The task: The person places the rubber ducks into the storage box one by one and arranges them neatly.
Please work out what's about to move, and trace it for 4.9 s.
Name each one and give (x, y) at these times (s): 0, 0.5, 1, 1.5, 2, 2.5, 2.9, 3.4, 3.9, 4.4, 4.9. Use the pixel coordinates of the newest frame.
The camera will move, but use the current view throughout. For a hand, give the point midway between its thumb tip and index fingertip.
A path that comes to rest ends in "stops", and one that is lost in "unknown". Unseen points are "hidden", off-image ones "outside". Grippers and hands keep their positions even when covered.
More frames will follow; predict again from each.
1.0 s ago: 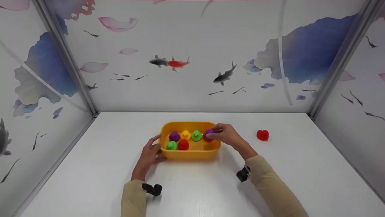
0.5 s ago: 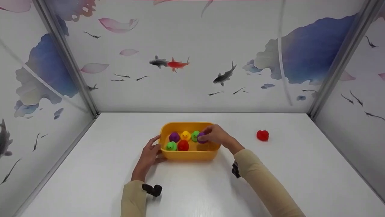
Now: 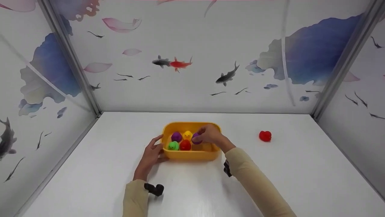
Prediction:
red rubber duck: (265, 136) (265, 136) (265, 136) (265, 136) (265, 136) (265, 136) (265, 136) (265, 136) (265, 136) (265, 135) (260, 126)
right hand: (197, 138) (198, 143) (199, 145) (208, 136) (232, 127) (258, 122) (270, 124) (271, 132) (269, 134) (269, 132) (263, 124)

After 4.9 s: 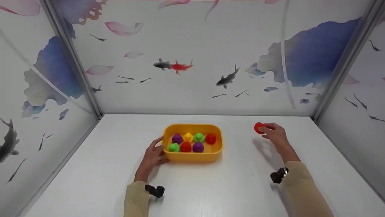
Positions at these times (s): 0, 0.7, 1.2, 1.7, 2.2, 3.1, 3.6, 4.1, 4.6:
red rubber duck: (260, 128) (243, 123) (231, 124) (220, 129) (214, 136) (211, 144) (211, 147) stops
right hand: (264, 127) (246, 121) (234, 122) (223, 126) (217, 133) (212, 142) (212, 144) (212, 146) (212, 141)

